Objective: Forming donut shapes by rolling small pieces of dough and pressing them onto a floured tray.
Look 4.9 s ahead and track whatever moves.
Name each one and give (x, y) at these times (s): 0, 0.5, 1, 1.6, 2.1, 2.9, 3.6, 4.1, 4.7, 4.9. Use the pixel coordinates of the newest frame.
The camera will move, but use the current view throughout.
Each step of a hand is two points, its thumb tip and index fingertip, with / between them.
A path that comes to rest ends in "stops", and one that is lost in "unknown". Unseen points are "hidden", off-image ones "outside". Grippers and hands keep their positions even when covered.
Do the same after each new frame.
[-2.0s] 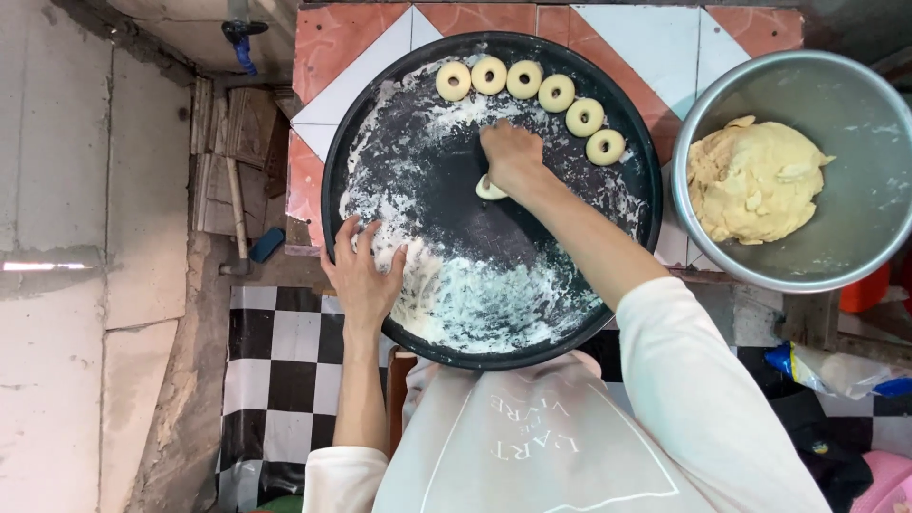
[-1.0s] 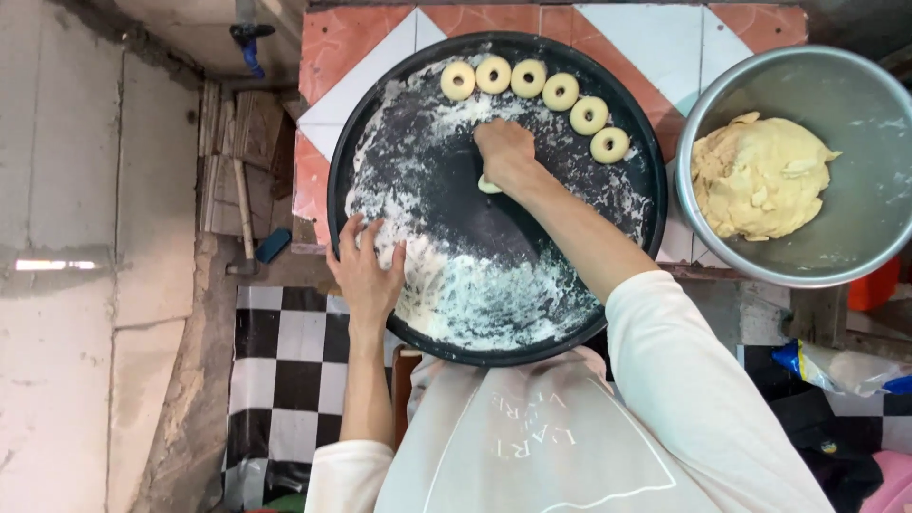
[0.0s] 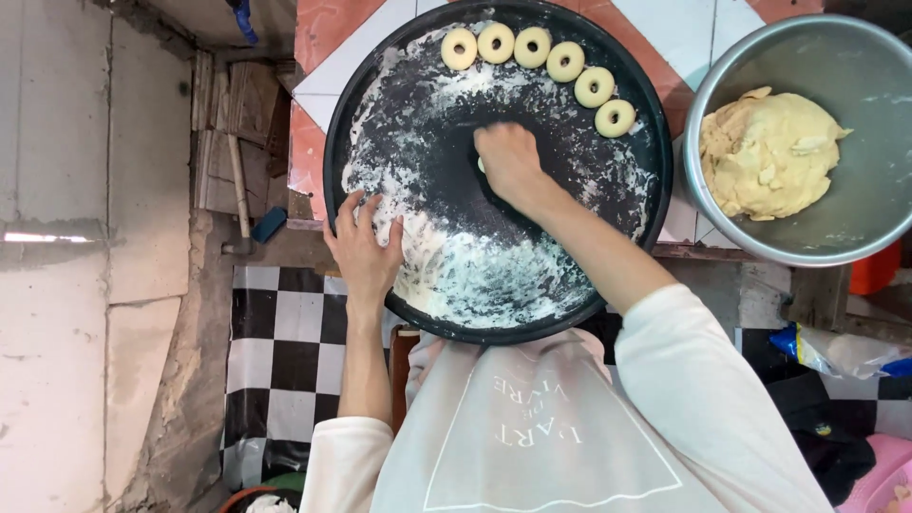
small piece of dough: (483, 164) (488, 176) (489, 168) (491, 159) (505, 170) (501, 160) (496, 162) stops
right hand: (494, 154)/(487, 148) (497, 175)/(501, 167) (496, 163)/(487, 152) (497, 142)/(494, 127) (507, 183)/(508, 169) (500, 179)/(500, 170) (492, 156)/(484, 142) (500, 158)/(499, 130) (502, 183)/(503, 172) (501, 166)/(499, 161)

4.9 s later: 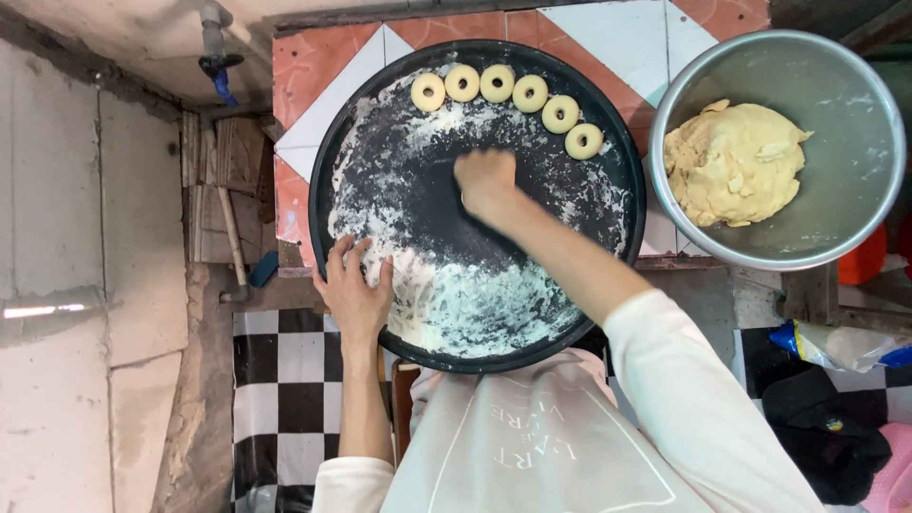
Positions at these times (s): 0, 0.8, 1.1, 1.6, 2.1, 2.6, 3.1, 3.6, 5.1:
small piece of dough: (476, 203) (475, 193) (469, 184) (481, 196) (468, 201) (471, 203) (475, 205) stops
right hand: (485, 199)/(482, 195) (482, 213)/(479, 208) (457, 167)/(474, 140) (480, 215)/(481, 210) (482, 199)/(474, 180) (483, 223)/(480, 219) (475, 209)/(470, 197) (474, 216)/(480, 179) (477, 222)/(476, 220)

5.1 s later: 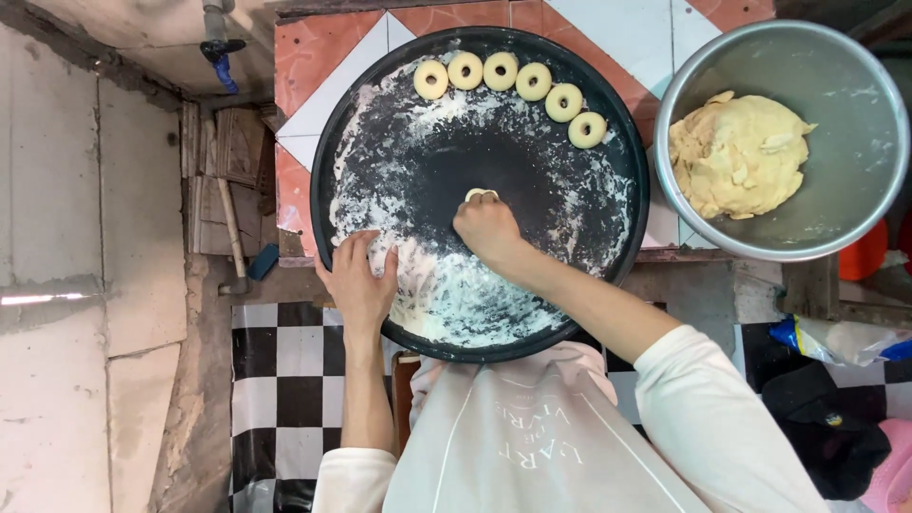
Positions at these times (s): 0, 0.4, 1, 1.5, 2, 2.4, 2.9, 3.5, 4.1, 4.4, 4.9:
small piece of dough: (480, 195) (476, 196) (471, 198) (468, 181) (466, 184) (469, 177) (477, 191) (478, 196) (464, 186) (484, 194) (477, 190)
right hand: (477, 212)/(476, 210) (470, 179)/(460, 163) (481, 198)/(480, 182) (472, 195)/(472, 183) (470, 179)/(469, 150) (472, 203)/(472, 191) (490, 183)/(477, 152) (478, 209)/(477, 204) (472, 173)/(471, 170) (492, 210)/(488, 202) (471, 186)/(483, 148)

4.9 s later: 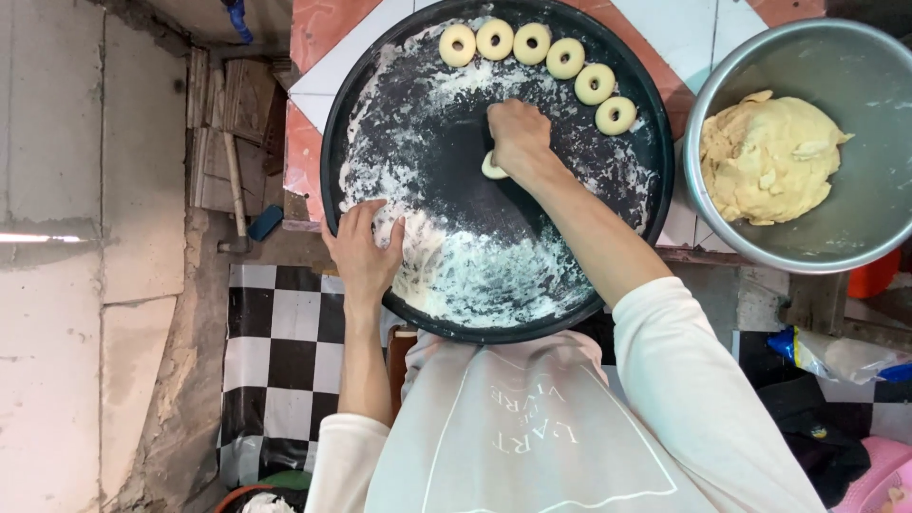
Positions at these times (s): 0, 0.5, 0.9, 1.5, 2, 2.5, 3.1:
right hand: (487, 162)/(503, 122) (488, 196)/(493, 194) (491, 147)/(483, 145) (497, 196)/(494, 194) (484, 162)/(483, 155) (498, 169)/(489, 145) (503, 192)/(496, 179)

